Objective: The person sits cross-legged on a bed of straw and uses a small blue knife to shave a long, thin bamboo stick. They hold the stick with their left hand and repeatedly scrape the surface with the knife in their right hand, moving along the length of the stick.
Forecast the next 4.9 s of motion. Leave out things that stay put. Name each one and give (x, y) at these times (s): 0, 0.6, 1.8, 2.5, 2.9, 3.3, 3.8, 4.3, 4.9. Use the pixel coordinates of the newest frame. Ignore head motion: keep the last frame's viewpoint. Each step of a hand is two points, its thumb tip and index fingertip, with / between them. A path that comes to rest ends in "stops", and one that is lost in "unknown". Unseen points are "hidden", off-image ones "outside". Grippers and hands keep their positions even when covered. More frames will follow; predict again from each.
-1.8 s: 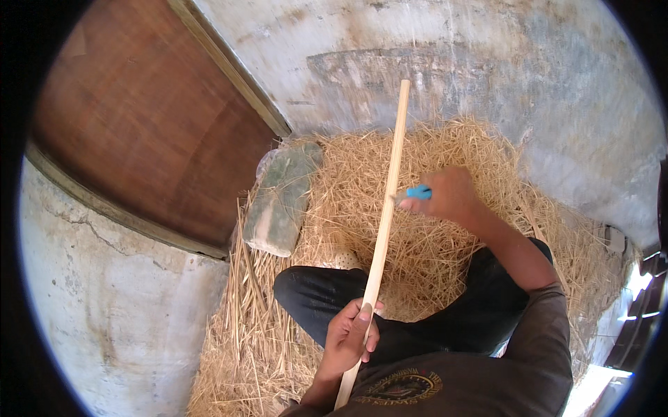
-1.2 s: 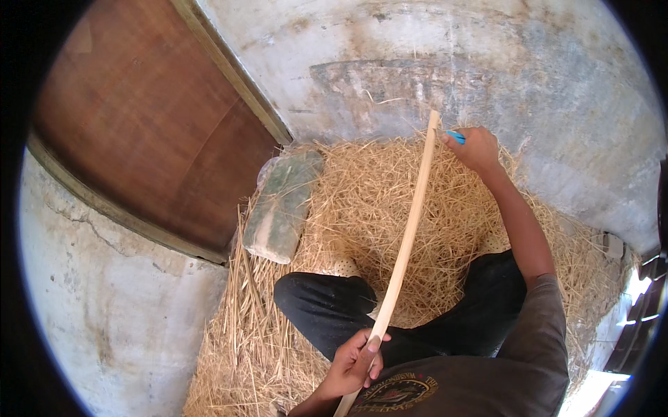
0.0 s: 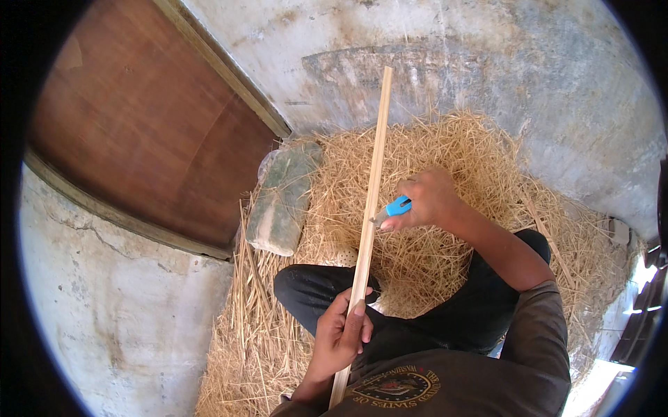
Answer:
long thin bamboo stick: (377, 253) (391, 257) (293, 99) (401, 235) (386, 231) (381, 246) (383, 241) (387, 252) (382, 262)
small blue knife: (396, 208) (432, 139) (473, 134) (425, 187) (407, 206) (397, 227) (401, 217) (418, 192) (415, 189)
right hand: (385, 233)/(416, 202) (416, 141)/(444, 154) (453, 127)/(471, 149) (410, 205)/(435, 194) (396, 224)/(429, 210) (390, 230)/(420, 214) (397, 217)/(425, 202) (399, 215)/(427, 208) (399, 207)/(429, 201)

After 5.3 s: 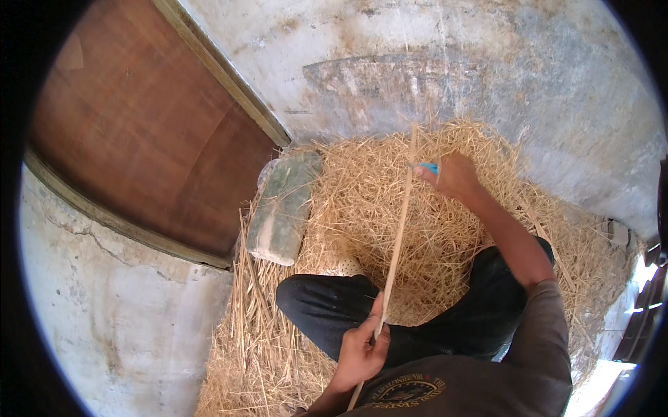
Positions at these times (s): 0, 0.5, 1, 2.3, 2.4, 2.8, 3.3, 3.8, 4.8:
small blue knife: (428, 168) (450, 138) (412, 237) (470, 138) (440, 177) (402, 236) (411, 213) (402, 240) (429, 174)
left hand: (381, 328)/(377, 297) (388, 344)/(387, 313) (380, 319)/(382, 290) (382, 346)/(382, 316) (376, 333)/(378, 304) (379, 324)/(379, 294) (378, 326)/(375, 299) (381, 330)/(378, 302) (378, 348)/(378, 321)
right hand: (405, 193)/(436, 194) (439, 138)/(465, 151) (404, 242)/(439, 232) (450, 136)/(475, 158) (423, 181)/(452, 190) (394, 248)/(428, 231) (395, 239)/(426, 226) (393, 240)/(424, 229) (411, 184)/(440, 188)

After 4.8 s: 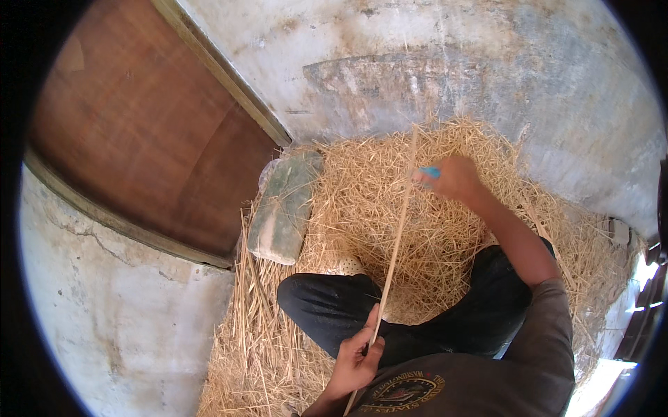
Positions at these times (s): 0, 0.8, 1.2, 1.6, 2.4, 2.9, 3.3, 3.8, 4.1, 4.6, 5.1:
long thin bamboo stick: (389, 276) (380, 267) (380, 265) (384, 270) (380, 271) (382, 269) (383, 268) (403, 276) (425, 277) (400, 273) (388, 268)
small blue knife: (429, 172) (407, 216) (399, 230) (404, 227) (440, 178) (402, 229) (405, 225) (439, 161) (434, 166) (428, 175) (415, 226)
left hand: (379, 345)/(379, 319) (376, 330)/(377, 295) (379, 323)/(377, 288) (380, 331)/(377, 298) (371, 338)/(377, 303) (379, 335)/(375, 300) (381, 331)/(376, 296) (390, 346)/(386, 314) (389, 364)/(391, 331) (390, 302)/(403, 295) (388, 291)/(390, 272)
right hand: (411, 181)/(441, 186) (393, 237)/(426, 225) (390, 246)/(422, 225) (393, 244)/(424, 226) (423, 179)/(446, 189) (394, 234)/(427, 223) (395, 237)/(425, 222) (416, 172)/(446, 182) (461, 117)/(477, 145) (408, 181)/(423, 195) (404, 245)/(439, 228)

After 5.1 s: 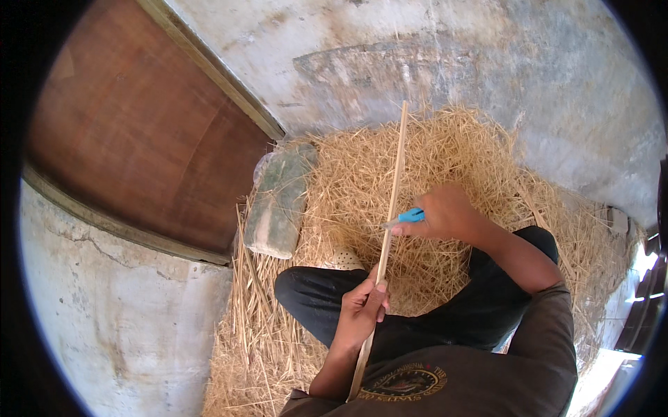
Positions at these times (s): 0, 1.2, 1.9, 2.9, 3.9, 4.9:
long thin bamboo stick: (383, 261) (426, 263) (388, 266) (401, 264) (385, 251) (380, 259)
small blue knife: (409, 217) (480, 105) (418, 166) (446, 127) (413, 174) (399, 217)
left hand: (383, 284)/(385, 264) (393, 322)/(399, 300) (395, 294)/(392, 266) (392, 320)/(393, 298) (380, 280)/(379, 255) (382, 297)/(381, 284)
right hand: (399, 237)/(434, 219) (455, 101)/(477, 128) (402, 186)/(433, 179) (433, 122)/(459, 144) (393, 197)/(428, 193) (391, 217)/(423, 209)

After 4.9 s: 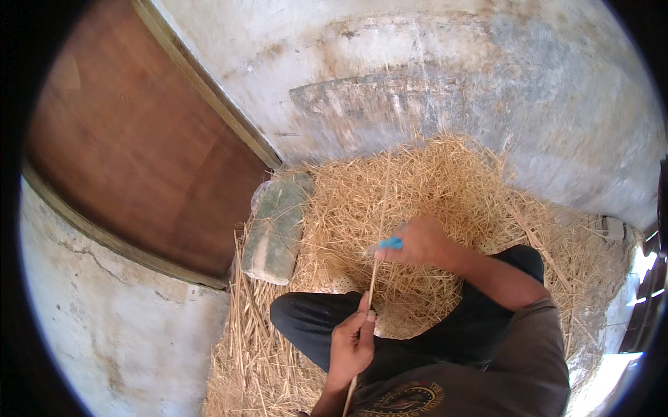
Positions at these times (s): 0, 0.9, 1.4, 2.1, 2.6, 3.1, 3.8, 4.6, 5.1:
long thin bamboo stick: (372, 284) (368, 284) (368, 283) (383, 291) (366, 282) (364, 281) (369, 294) (369, 292) (415, 304)
small blue knife: (389, 244) (404, 207) (389, 239) (423, 160) (394, 241) (388, 217) (450, 150) (387, 256) (450, 154)
left hand: (373, 319)/(372, 307) (360, 323)/(364, 301) (364, 319)/(364, 297) (372, 334)/(374, 313) (357, 317)/(364, 297) (359, 316)/(363, 297) (358, 340)/(363, 321) (365, 327)/(367, 307) (389, 361)/(395, 338)
right hand: (381, 244)/(413, 235) (392, 211)/(422, 215) (376, 261)/(410, 243) (407, 166)/(437, 172) (382, 258)/(416, 245) (376, 236)/(408, 221) (429, 145)/(453, 168) (381, 253)/(409, 244) (436, 142)/(453, 170)

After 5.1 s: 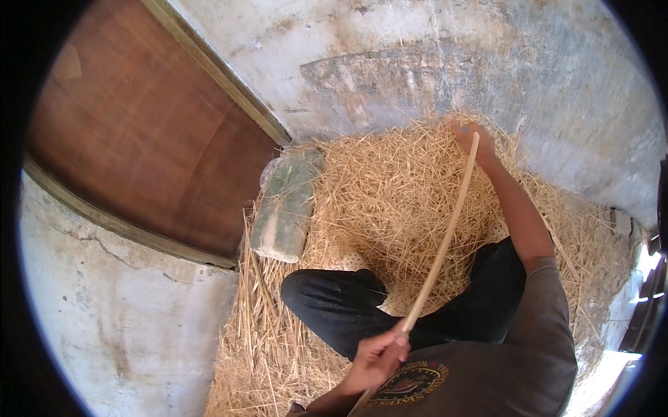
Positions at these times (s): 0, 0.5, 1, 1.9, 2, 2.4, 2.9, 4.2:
long thin bamboo stick: (430, 281) (377, 262) (388, 262) (404, 263) (382, 261) (383, 252) (382, 256) (371, 256)
small blue knife: (463, 130) (403, 222) (409, 217) (472, 117) (461, 124) (406, 222) (407, 206) (465, 135)
left hand: (404, 340)/(409, 316) (372, 297)/(378, 278) (385, 296)/(388, 276) (385, 319)/(393, 303) (372, 309)/(382, 299) (372, 276)/(388, 278) (372, 281)/(388, 281) (362, 290)/(377, 292)
right hand: (449, 118)/(466, 147) (394, 240)/(422, 224) (399, 238)/(425, 215) (450, 116)/(469, 140) (444, 120)/(466, 141) (397, 239)/(424, 224) (395, 224)/(422, 207) (446, 132)/(474, 153)

